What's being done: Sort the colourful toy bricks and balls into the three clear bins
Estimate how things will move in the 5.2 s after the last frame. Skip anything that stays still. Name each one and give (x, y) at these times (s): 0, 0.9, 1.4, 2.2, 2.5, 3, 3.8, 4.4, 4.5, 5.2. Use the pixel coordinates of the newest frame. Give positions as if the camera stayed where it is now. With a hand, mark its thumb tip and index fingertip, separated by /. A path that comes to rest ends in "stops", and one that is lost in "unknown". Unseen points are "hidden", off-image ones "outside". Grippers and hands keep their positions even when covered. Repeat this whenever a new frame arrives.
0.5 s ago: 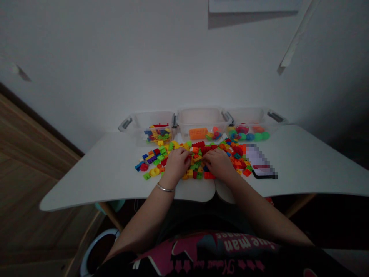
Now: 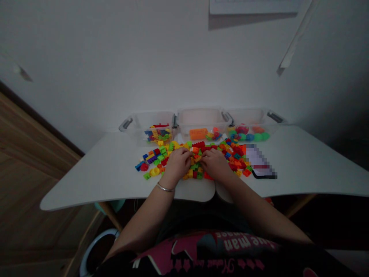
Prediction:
small yellow-green toy brick: hidden hidden (200, 160) (215, 143) (221, 121) (212, 119) (194, 143) (211, 136) (214, 127) hidden
left hand: (189, 158)/(193, 156) (194, 161)/(195, 162) (194, 160)/(195, 162) (194, 160)/(195, 162) (194, 160)/(195, 161) (194, 160)/(196, 162) (189, 143)/(188, 141) (164, 125)/(164, 130) (165, 126)/(164, 130) (186, 148)/(186, 145)
right hand: (201, 162)/(200, 163) (200, 164)/(200, 163) (199, 164)/(200, 163) (211, 145)/(209, 143) (220, 122)/(212, 120) (213, 120)/(206, 117) (191, 147)/(187, 143) (206, 136)/(202, 134) (211, 128)/(207, 126) (201, 119)/(213, 132)

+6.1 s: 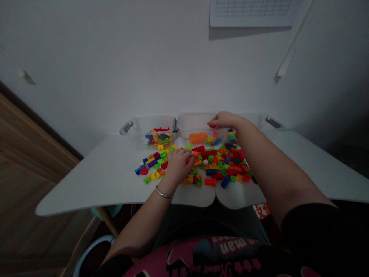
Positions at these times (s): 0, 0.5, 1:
small red toy piece: (212, 125) (189, 142) (155, 117)
left hand: (194, 157)/(195, 158) (191, 143)/(190, 138) (155, 119)/(159, 116)
right hand: (209, 124)/(212, 128) (193, 141)/(187, 142) (207, 129)/(202, 129)

